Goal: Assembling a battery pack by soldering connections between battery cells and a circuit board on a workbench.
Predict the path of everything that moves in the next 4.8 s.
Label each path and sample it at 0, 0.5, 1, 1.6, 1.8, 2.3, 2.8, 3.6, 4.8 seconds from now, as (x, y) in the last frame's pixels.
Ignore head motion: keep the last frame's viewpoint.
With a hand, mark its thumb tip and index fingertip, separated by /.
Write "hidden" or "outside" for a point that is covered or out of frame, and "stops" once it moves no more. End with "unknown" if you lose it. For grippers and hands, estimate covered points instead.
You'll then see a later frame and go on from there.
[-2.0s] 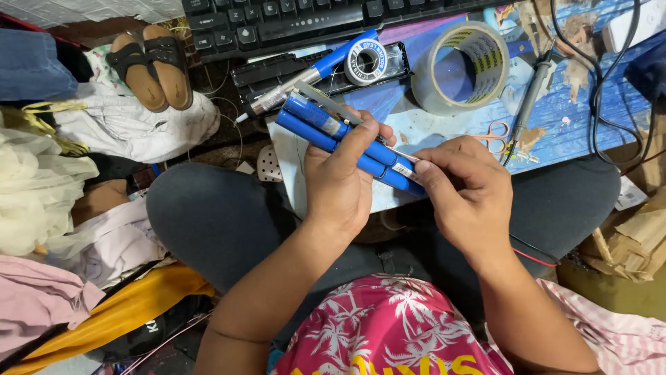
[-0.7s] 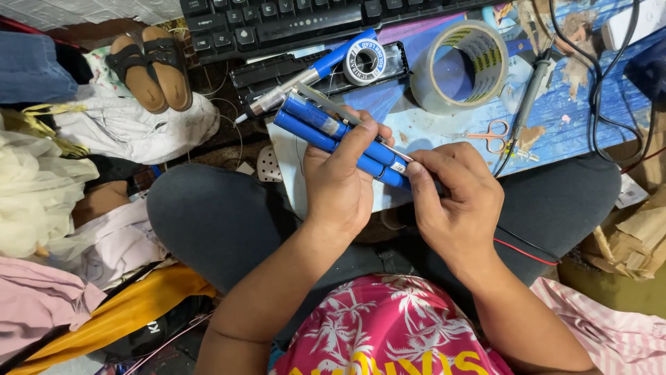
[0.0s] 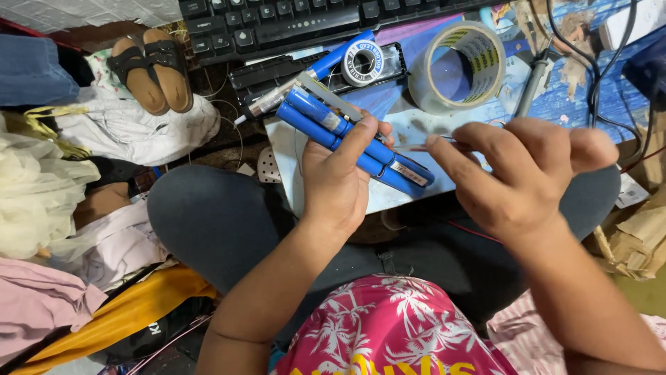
metal tweezers: (423, 148) (405, 137) (404, 136) (407, 136) (427, 139) (421, 143) (408, 149) (408, 149) (403, 148)
right hand: (459, 142)/(434, 137) (452, 122)/(427, 126) (455, 123)/(428, 124) (456, 125)/(429, 122) (466, 129)/(437, 127) (432, 144)/(426, 140) (420, 151)/(413, 147) stops

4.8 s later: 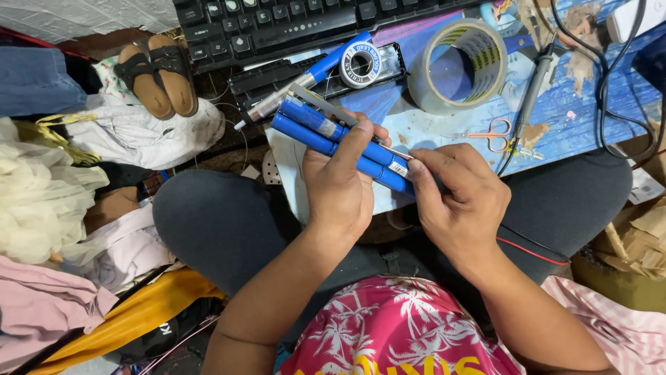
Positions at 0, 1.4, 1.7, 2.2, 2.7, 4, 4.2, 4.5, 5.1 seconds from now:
blue battery pack with circuit board: (348, 146) (348, 145) (348, 148) (350, 153) (353, 163) (329, 178) (342, 183) (349, 178) (345, 185)
metal tweezers: (403, 155) (402, 156) (412, 162) (432, 146) (420, 140) (438, 150) stops
left hand: (366, 122)/(354, 121) (368, 124)/(354, 118) (368, 126)/(353, 118) (363, 133)/(345, 129) (360, 163)/(337, 153) (332, 184)/(311, 168) (344, 188)/(321, 173) (351, 185)/(325, 169) (339, 186)/(321, 173)
right hand: (419, 160)/(412, 153) (417, 158)/(409, 152) (423, 167)/(420, 158) (446, 152)/(446, 138) (439, 145)/(432, 133) (555, 44)/(522, 21) outside outside outside

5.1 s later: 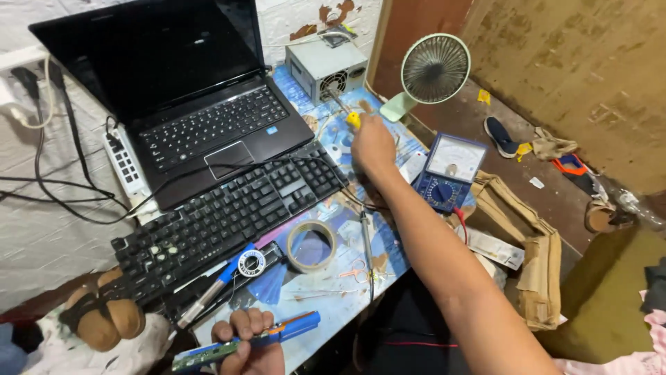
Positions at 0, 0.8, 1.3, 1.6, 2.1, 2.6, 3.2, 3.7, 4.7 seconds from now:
blue battery pack with circuit board: (250, 342) (228, 368) (226, 374) (228, 371) (229, 370) (231, 367) (232, 365) (233, 363) (246, 332)
yellow-handled soldering iron: (353, 119) (374, 279) (351, 316) (348, 316) (347, 317) (347, 317) (346, 316) (349, 315) (313, 280)
left hand: (245, 344)/(229, 339) outside/(211, 372) outside outside/(215, 372) outside/(216, 370) (238, 374)/(217, 366) (239, 373)/(217, 362) (241, 372)/(218, 359) (248, 316)/(231, 318)
right hand: (360, 129)/(360, 124) (379, 283)/(378, 265) (362, 316)/(353, 304) (359, 314)/(350, 304) (357, 313)/(350, 305) (357, 313)/(349, 306) (357, 312)/(348, 306) (359, 311)/(351, 305) (324, 307)/(310, 298)

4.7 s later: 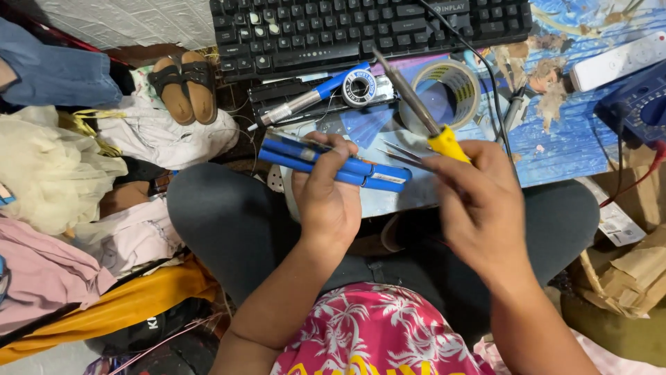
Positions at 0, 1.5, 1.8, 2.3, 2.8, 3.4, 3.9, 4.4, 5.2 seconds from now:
yellow-handled soldering iron: (442, 141) (466, 185) (465, 184) (466, 187) (465, 187) (464, 188) stops
right hand: (439, 178)/(426, 160) (489, 188)/(480, 192) (490, 187)/(479, 192) (493, 191)/(480, 194) (491, 190)/(478, 193) (488, 194)/(479, 194) (489, 199)/(475, 202) (490, 207)/(472, 208) (495, 213)/(472, 209)

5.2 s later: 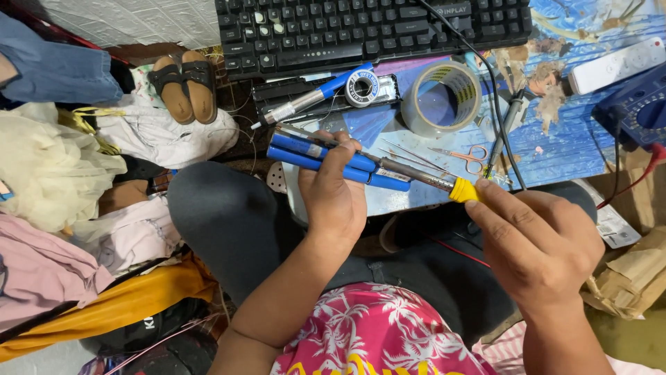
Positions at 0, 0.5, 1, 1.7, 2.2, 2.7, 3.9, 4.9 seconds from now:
yellow-handled soldering iron: (460, 190) (473, 191) (471, 190) (465, 188) (465, 188) (464, 189) (464, 191) (490, 171)
right hand: (493, 210)/(471, 207) (503, 207)/(483, 210) (505, 204)/(483, 208) (497, 201)/(476, 205) (498, 202)/(477, 202) (496, 200)/(477, 199) (496, 198)/(476, 202) (504, 197)/(501, 179)

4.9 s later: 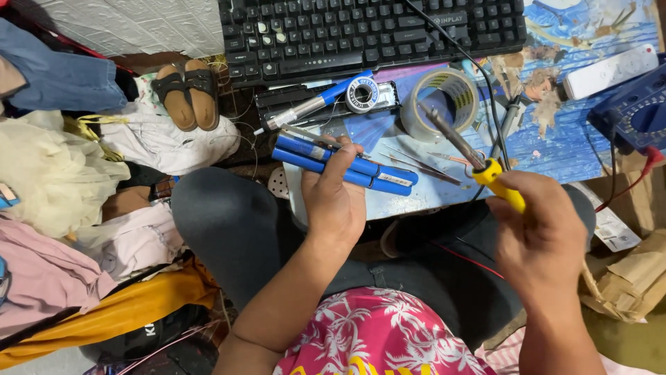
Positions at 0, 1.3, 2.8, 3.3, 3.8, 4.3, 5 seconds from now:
blue battery pack with circuit board: (344, 164) (333, 172) (337, 184) (350, 182) (351, 181) (350, 181) (361, 178)
yellow-handled soldering iron: (487, 172) (399, 142) (396, 146) (393, 148) (393, 147) (396, 146) (610, 10)
left hand: (350, 149)/(332, 142) (339, 172)/(326, 151) (317, 185)/(303, 173) (343, 173)/(344, 169) (341, 171)/(344, 168) (342, 169)/(343, 168) (351, 170)/(351, 170)
right hand: (501, 198)/(498, 180) (369, 193)/(386, 162) (376, 192)/(384, 166) (373, 193)/(381, 164) (372, 191)/(382, 163) (378, 192)/(390, 161) (598, 37)/(623, 10)

